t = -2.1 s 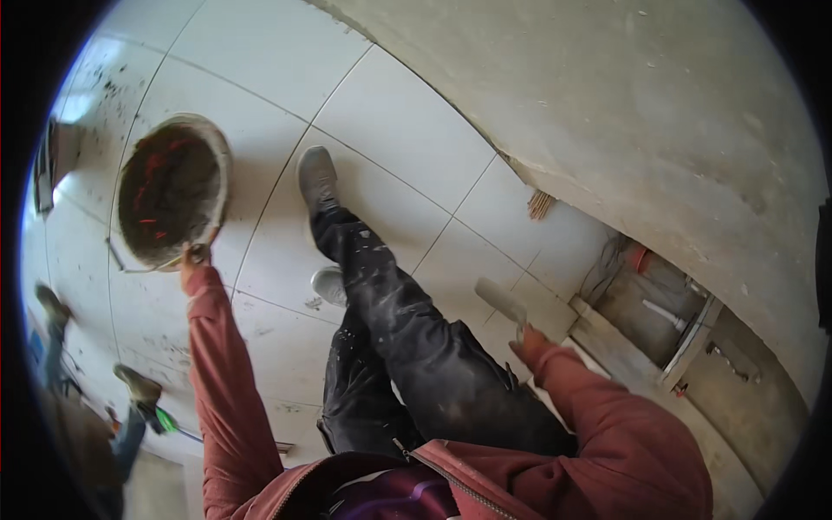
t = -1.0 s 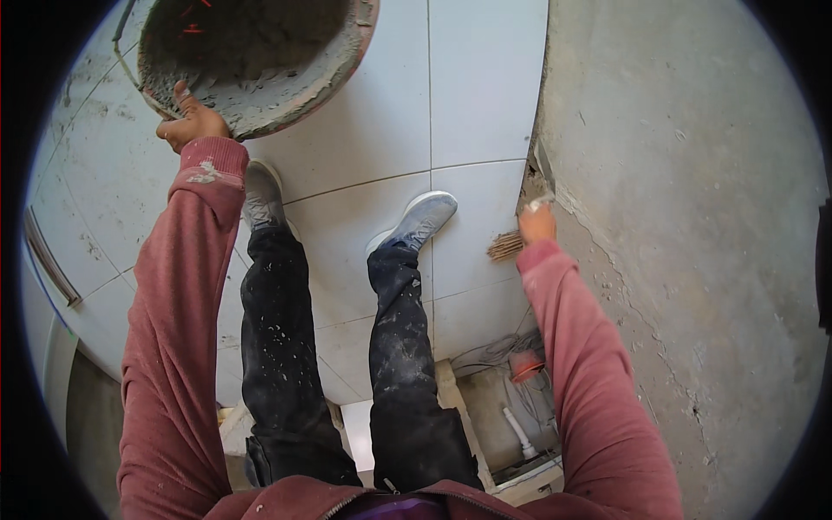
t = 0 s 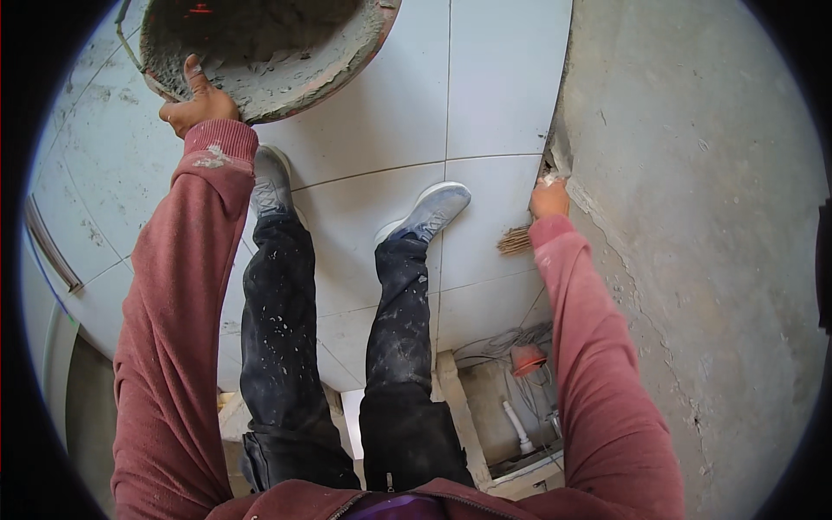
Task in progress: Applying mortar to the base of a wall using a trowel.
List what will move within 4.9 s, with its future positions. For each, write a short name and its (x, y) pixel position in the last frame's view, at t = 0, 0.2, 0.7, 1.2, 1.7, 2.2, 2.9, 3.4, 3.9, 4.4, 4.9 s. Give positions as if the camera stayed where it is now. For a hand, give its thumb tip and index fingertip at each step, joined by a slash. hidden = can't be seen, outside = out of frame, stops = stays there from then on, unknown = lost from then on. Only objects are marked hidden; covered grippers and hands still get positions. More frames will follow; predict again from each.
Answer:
orange mortar bucket with wire handle: (266, 39) (265, 42) (265, 42) (268, 32) (264, 24) (264, 24) (264, 24) (264, 24) (241, 13) (268, 0) outside
metal trowel with wooden handle: (559, 156) (558, 160) (559, 179) (483, 229) (424, 259) (421, 266) (430, 270) (456, 228) (521, 90) (515, 75) (498, 81)
left hand: (200, 52)/(184, 108) (200, 54)/(182, 109) (201, 57)/(182, 109) (204, 77)/(203, 107) (373, 170)/(386, 184) (282, 176)/(307, 165) (249, 179)/(258, 135) (115, 124)/(142, 107) (127, 40)/(127, 28) (146, 10)/outside outside
right hand: (542, 181)/(557, 182) (542, 187)/(557, 189) (543, 206)/(560, 204) (479, 270)/(471, 270) (450, 318)/(424, 320) (419, 327)/(406, 322) (435, 334)/(421, 323) (486, 272)/(498, 256) (534, 156)/(554, 138) (490, 160)/(515, 137) (478, 169)/(503, 145)

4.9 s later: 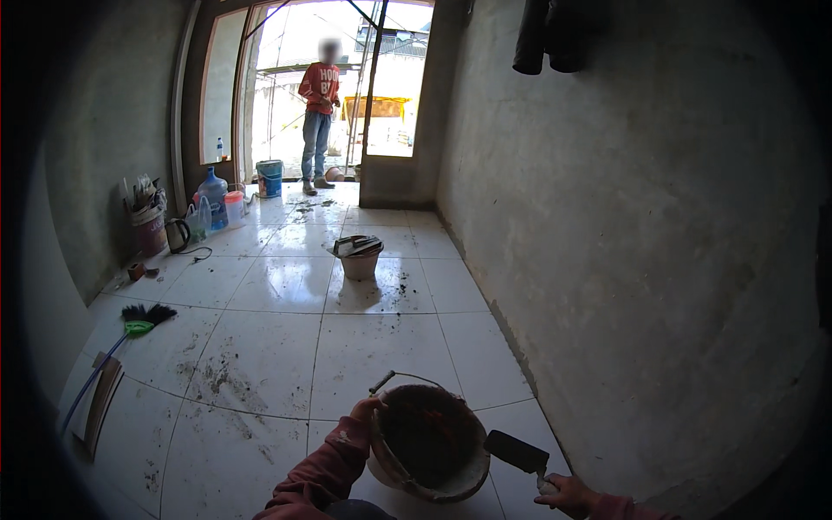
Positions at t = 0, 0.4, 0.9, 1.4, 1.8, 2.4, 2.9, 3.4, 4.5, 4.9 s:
orange mortar bucket with wire handle: (429, 442) (431, 444) (429, 443) (422, 442) (418, 441) (424, 432) (432, 440) (441, 444) (450, 445) (466, 443)
metal trowel with wooden handle: (523, 458) (526, 448) (460, 451) (474, 460) (491, 487) (532, 406) (518, 480) (516, 468) (555, 469) (563, 467)
left hand: (384, 404)/(395, 396) (390, 404)/(396, 401) (383, 406)/(389, 398) (374, 405)/(380, 393) (371, 399)/(376, 388) (376, 394)/(380, 390) (387, 404)/(389, 398) (393, 408)/(400, 397) (397, 408)/(402, 396) (424, 409)/(428, 397)
right hand: (535, 501)/(544, 490) (538, 491)/(545, 483) (494, 473)/(495, 480) (505, 480)/(508, 483) (521, 499)/(524, 499) (560, 441)/(561, 435) (548, 498)/(553, 484) (543, 493)/(550, 484) (541, 496)/(552, 496) (546, 494)/(557, 494)

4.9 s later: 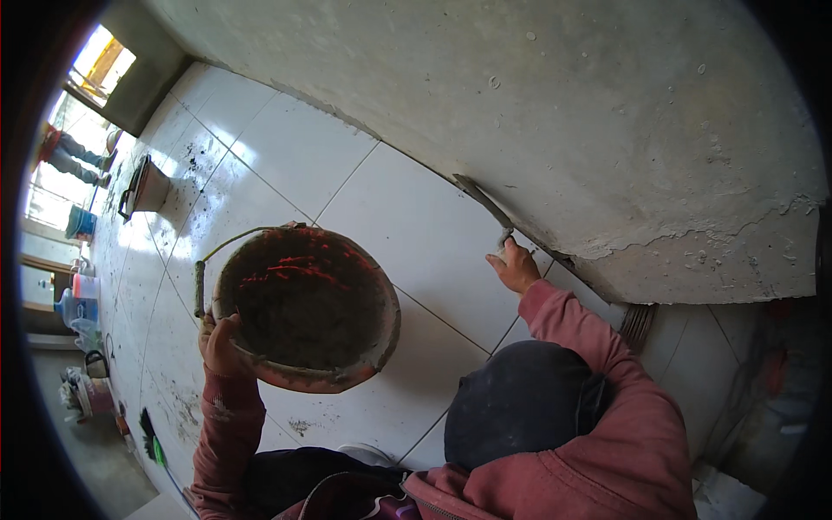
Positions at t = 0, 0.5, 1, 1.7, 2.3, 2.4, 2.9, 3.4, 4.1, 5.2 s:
orange mortar bucket with wire handle: (306, 308) (304, 309) (298, 295) (337, 286) (301, 291) (302, 293) (302, 296) (311, 296) (306, 291) (297, 288)
metal trowel with wooden handle: (489, 207) (485, 196) (389, 262) (382, 266) (472, 211) (475, 199) (468, 202) (454, 188) (447, 191) (474, 201)
left hand: (233, 317)/(230, 295) (229, 320)/(228, 290) (240, 310)/(242, 268) (291, 279)/(292, 260) (220, 296)/(227, 273) (220, 303)/(224, 282) (225, 304)/(229, 284) (234, 302)/(241, 278) (230, 303)/(236, 277) (216, 308)/(224, 289)
right hand: (489, 254)/(505, 245) (484, 246)/(500, 238) (437, 302)/(444, 299) (423, 292)/(431, 286) (485, 248)/(498, 248) (484, 235)/(495, 241) (478, 240)/(492, 239) (468, 228)/(482, 224) (461, 229)/(475, 225) (485, 235)/(498, 236)

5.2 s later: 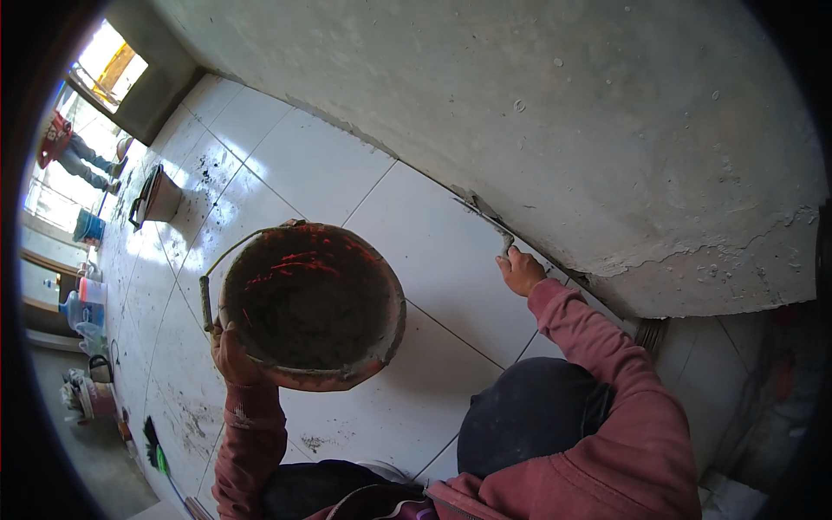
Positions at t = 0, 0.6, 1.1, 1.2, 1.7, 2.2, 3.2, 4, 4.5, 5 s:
orange mortar bucket with wire handle: (313, 305) (329, 307) (337, 308) (340, 312) (337, 305) (328, 310) (341, 323) (343, 320) (349, 312) (338, 312)
metal trowel with wooden handle: (489, 220) (488, 207) (478, 209) (477, 208) (483, 222) (500, 233) (415, 321) (494, 267) (529, 237) (516, 253)
left hand: (230, 323)/(239, 304) (251, 317)/(257, 292) (265, 313)/(268, 283) (268, 315)/(271, 283) (264, 307)/(266, 279) (252, 317)/(256, 288) (288, 340)/(277, 304) (278, 336)/(275, 293) (282, 329)/(280, 286) (286, 324)/(280, 302)
right hand: (500, 253)/(512, 254) (496, 242)/(505, 251) (482, 242)/(495, 243) (483, 240)/(496, 240) (497, 260)/(509, 259) (513, 270)/(524, 268) (422, 331)/(434, 335) (511, 311)/(522, 302) (541, 277)/(547, 276) (526, 293)/(532, 286)

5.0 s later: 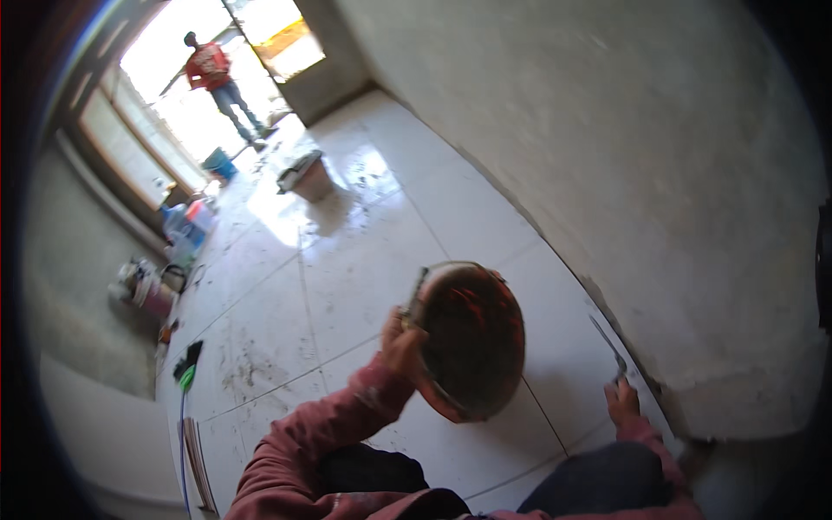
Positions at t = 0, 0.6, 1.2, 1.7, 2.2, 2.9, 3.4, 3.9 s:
metal trowel with wooden handle: (612, 350) (599, 346) (609, 356) (607, 348) (624, 342) (625, 325) (611, 310) (608, 298)
left hand: (417, 333)/(420, 314) (420, 332)/(416, 309) (423, 333)/(422, 309) (408, 318)/(421, 288) (404, 322)/(412, 293) (397, 326)/(406, 299) (404, 328)/(411, 297) (410, 329)/(415, 295)
right hand: (607, 387)/(614, 383) (601, 386)/(609, 385) (608, 394)/(617, 389) (604, 386)/(616, 384) (612, 374)/(624, 372) (617, 359)/(625, 361) (604, 350)/(616, 349) (598, 336)/(609, 337)

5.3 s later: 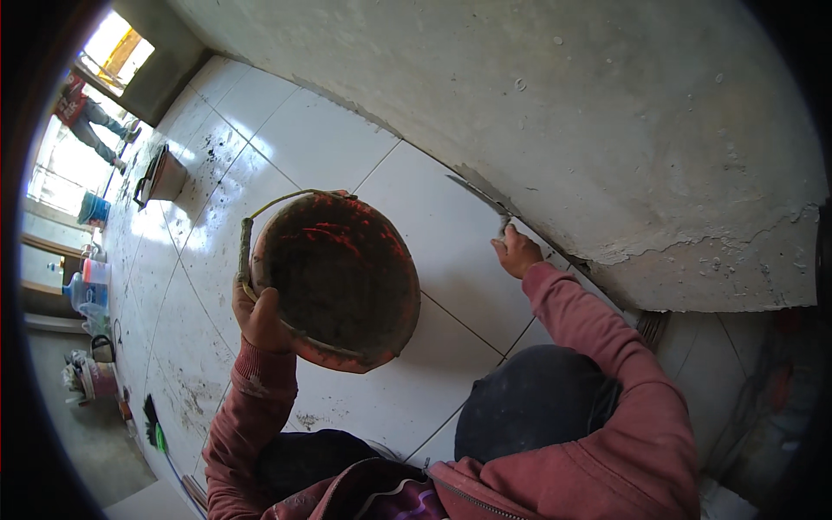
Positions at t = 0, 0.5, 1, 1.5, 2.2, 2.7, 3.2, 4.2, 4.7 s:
orange mortar bucket with wire handle: (335, 282) (346, 284) (328, 296) (308, 294) (305, 269) (311, 279) (301, 273) (298, 277) (281, 276)
metal trowel with wooden handle: (485, 199) (482, 194) (519, 242) (470, 197) (549, 267) (430, 235) hidden hidden hidden
left hand: (272, 289)/(267, 252) (284, 295)/(278, 256) (265, 310)/(260, 271) (240, 329)/(235, 301) (293, 253)/(274, 245) (342, 230)/(327, 221) (309, 241)/(300, 227) (308, 259)/(291, 243) (294, 259)/(286, 246)
right hand: (494, 240)/(508, 235) (473, 233)/(486, 232) (498, 278)/(505, 282) (445, 232)/(459, 236) (576, 324)/(592, 295) (515, 317)/(533, 276) (495, 343)/(490, 303) (477, 379)/(482, 319) (465, 389)/(473, 328)

